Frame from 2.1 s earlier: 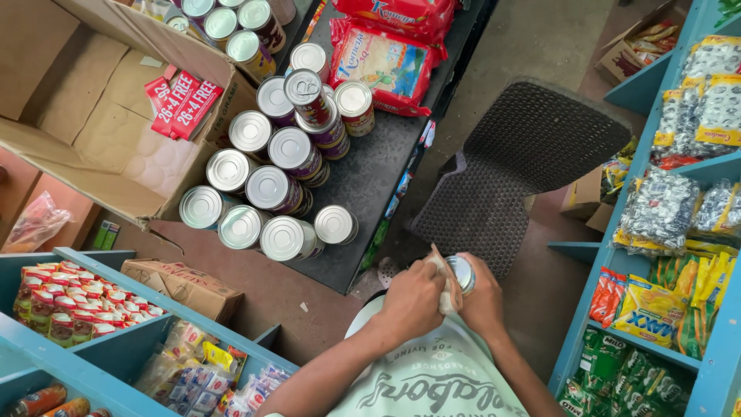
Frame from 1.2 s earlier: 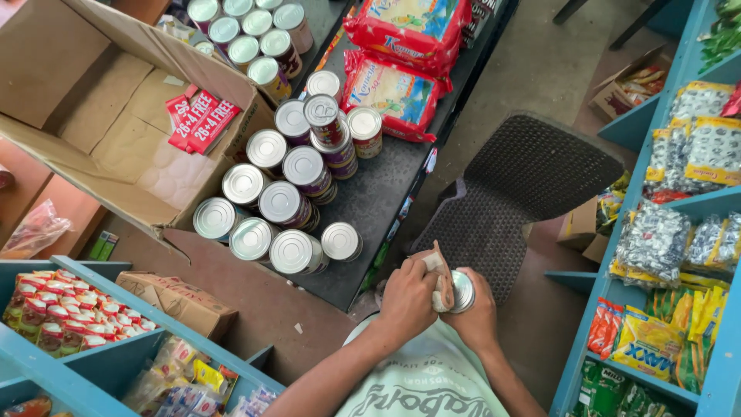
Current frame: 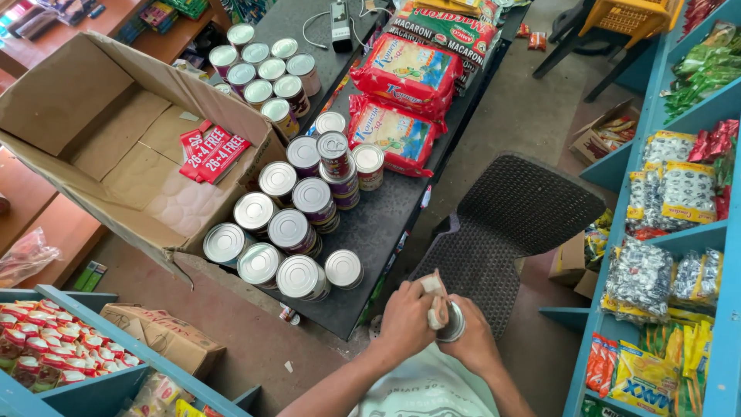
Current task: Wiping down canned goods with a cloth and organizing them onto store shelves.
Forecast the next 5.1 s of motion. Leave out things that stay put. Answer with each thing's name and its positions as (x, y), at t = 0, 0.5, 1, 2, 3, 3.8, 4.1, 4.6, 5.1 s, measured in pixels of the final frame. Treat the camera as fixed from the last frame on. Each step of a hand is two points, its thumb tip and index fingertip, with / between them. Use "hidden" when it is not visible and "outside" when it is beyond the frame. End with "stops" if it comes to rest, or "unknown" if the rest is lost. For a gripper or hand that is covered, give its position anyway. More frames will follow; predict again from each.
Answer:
beige wiping cloth: (435, 299) (428, 299) (427, 302) (437, 307) (446, 312) (441, 324) (436, 306) (431, 315) (433, 327)
left hand: (437, 315)/(438, 303) (432, 313)/(434, 303) (425, 317)/(429, 308) (437, 325)/(441, 311) (444, 330)/(449, 316) (441, 341)/(446, 326) (433, 326)/(440, 304) (431, 334)/(437, 319) (429, 352)/(438, 334)

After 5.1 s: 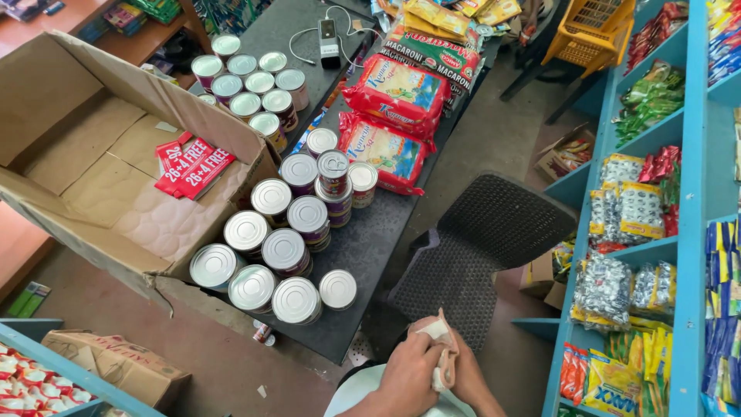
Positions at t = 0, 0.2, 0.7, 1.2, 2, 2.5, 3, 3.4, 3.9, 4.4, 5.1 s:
tin can with light blue and yellow label: (446, 347) (438, 352) (423, 357) (420, 332) (433, 330) (444, 326) (447, 320) (461, 313) (461, 328) (462, 321) (459, 311)
beige wiping cloth: (441, 349) (431, 351) (412, 346) (407, 324) (424, 320) (435, 311) (429, 310) (450, 325) (464, 332) (452, 300) (450, 319)
left hand: (438, 374)/(446, 355) (430, 379)/(438, 354) (413, 365)/(422, 345) (407, 347)/(411, 324) (425, 344)/(427, 327) (439, 327)/(440, 314) (435, 328)/(434, 319) (458, 345)/(458, 332) (482, 354)/(473, 338) (460, 320)/(455, 305) (457, 340)/(456, 323)
right hand: (436, 360)/(438, 322) (428, 369)/(433, 327) (416, 383)/(415, 322) (414, 360)/(407, 311) (423, 350)/(422, 303) (435, 348)/(435, 301) (441, 346)/(441, 301) (450, 329)/(455, 295) (448, 336)/(454, 294) (439, 336)/(457, 297) (448, 322)/(458, 291)

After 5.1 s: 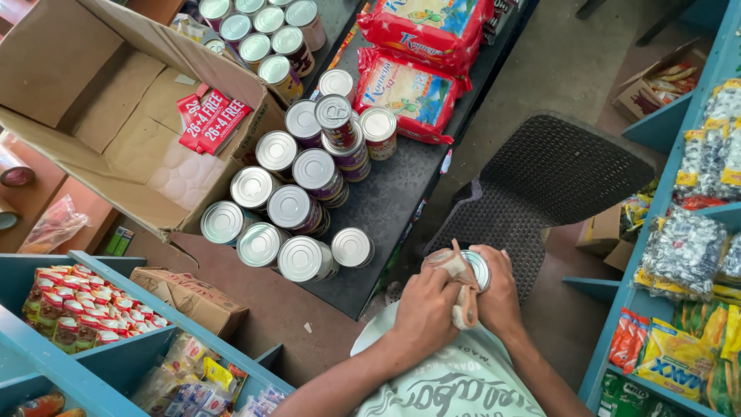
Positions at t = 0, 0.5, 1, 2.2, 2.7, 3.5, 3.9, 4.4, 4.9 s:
tin can with light blue and yellow label: (474, 272) (463, 276) (469, 275) (476, 269) (486, 256) (471, 269) (468, 261) stops
beige wiping cloth: (457, 284) (449, 252) (442, 268) (458, 276) (463, 280) (455, 251) (454, 273) (450, 240) (465, 253)
left hand: (463, 307)/(463, 288) (455, 270)/(453, 254) (444, 290)/(447, 273) (468, 297)/(471, 278) (466, 303)/(470, 289) (459, 273)/(453, 262) (452, 294)/(451, 276) (448, 258)/(444, 245) (469, 269)/(465, 255)
right hand: (461, 284)/(473, 251) (452, 300)/(456, 250) (455, 299)/(466, 255) (462, 285)/(464, 250) (475, 276)/(480, 243) (460, 300)/(466, 251) (460, 273)/(465, 245) (455, 285)/(467, 239) (455, 274)/(460, 242)

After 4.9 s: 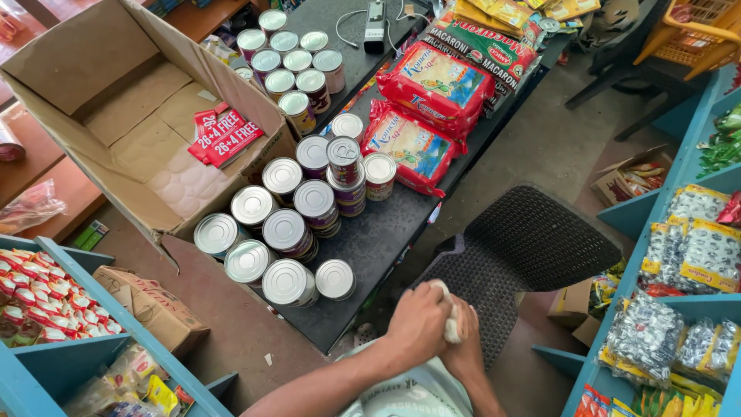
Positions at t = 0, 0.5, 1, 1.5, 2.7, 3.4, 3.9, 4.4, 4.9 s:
tin can with light blue and yellow label: (449, 319) (463, 314) (442, 316) (438, 325) (455, 317) (459, 316) (442, 331) (454, 319) (455, 329)
beige wiping cloth: (446, 310) (450, 314) (423, 306) (434, 309) (430, 314) (439, 317) (444, 312) (423, 317) (436, 321)
left hand: (447, 327)/(445, 312) (446, 335)/(457, 318) (425, 325)/(431, 304) (432, 324)/(440, 307) (425, 327)/(427, 315) (442, 332)/(444, 317) (446, 326)/(448, 308) (425, 331)/(426, 318) (429, 337)/(435, 319)
right hand: (431, 329)/(442, 299) (442, 334)/(469, 293) (420, 337)/(446, 294) (425, 345)/(444, 300) (440, 338)/(463, 300) (442, 331)/(463, 296) (429, 355)/(442, 308) (443, 344)/(461, 300) (439, 350)/(458, 308)

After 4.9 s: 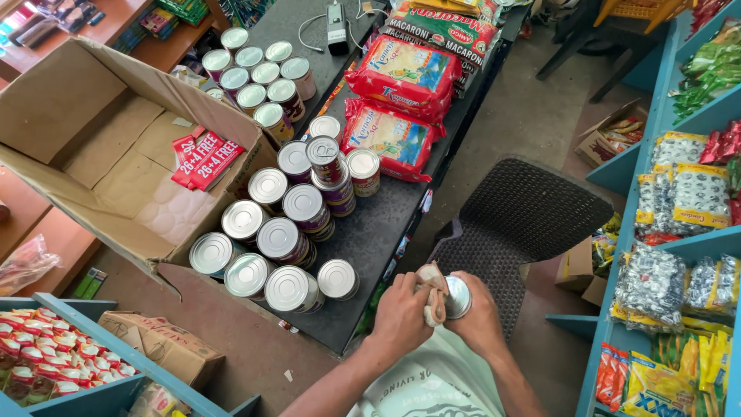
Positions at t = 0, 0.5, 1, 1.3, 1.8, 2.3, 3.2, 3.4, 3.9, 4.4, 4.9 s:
tin can with light blue and yellow label: (454, 298) (485, 286) (465, 296) (406, 328) (389, 334) (380, 335) (409, 338) (408, 340) (407, 331) (397, 330) (396, 334)
beige wiping cloth: (433, 293) (400, 288) (401, 308) (377, 315) (363, 329) (354, 330) (376, 326) (379, 319) (364, 321) (355, 325) (364, 319)
left hand: (429, 309)/(431, 291) (410, 294)/(411, 286) (393, 287)/(407, 311) (380, 312)/(410, 299) (372, 334)/(393, 322) (366, 336)/(387, 324) (386, 325)/(399, 309) (381, 321)/(396, 306) (383, 335)/(376, 292) (373, 334)/(368, 295) (372, 327)/(384, 295)
right hand: (443, 322)/(453, 277) (455, 305)/(489, 262) (469, 327)/(475, 268) (396, 359)/(405, 298) (388, 335)/(398, 300) (381, 335)/(386, 301) (411, 354)/(420, 307) (427, 370)/(409, 322) (416, 360)/(413, 305) (412, 358)/(409, 306) (413, 364)/(403, 309)

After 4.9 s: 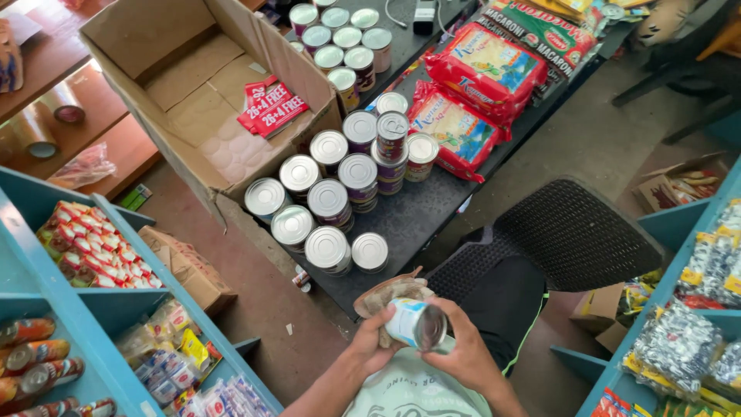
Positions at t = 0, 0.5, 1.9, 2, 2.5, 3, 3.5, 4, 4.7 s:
tin can with light blue and yellow label: (416, 323) (450, 320) (428, 330) (431, 332) (446, 329) (443, 332) (461, 323) (455, 328) (439, 338)
beige wiping cloth: (389, 300) (418, 293) (395, 317) (396, 317) (401, 328) (397, 319) (408, 331) (419, 346) (396, 328)
left hand: (396, 310)/(413, 284) (439, 323)/(434, 279) (399, 308)/(426, 310) (403, 312)/(427, 315) (406, 313)/(424, 313) (406, 312)/(422, 311) (406, 315)/(420, 313) (420, 329)/(433, 330) (406, 317)/(423, 321)
right hand: (424, 356)/(428, 302) (448, 332)/(452, 308) (414, 360)/(437, 303) (419, 363)/(439, 304) (424, 349)/(455, 300) (423, 355)/(452, 305) (445, 345)/(466, 299) (435, 350)/(463, 302) (419, 360)/(448, 311)

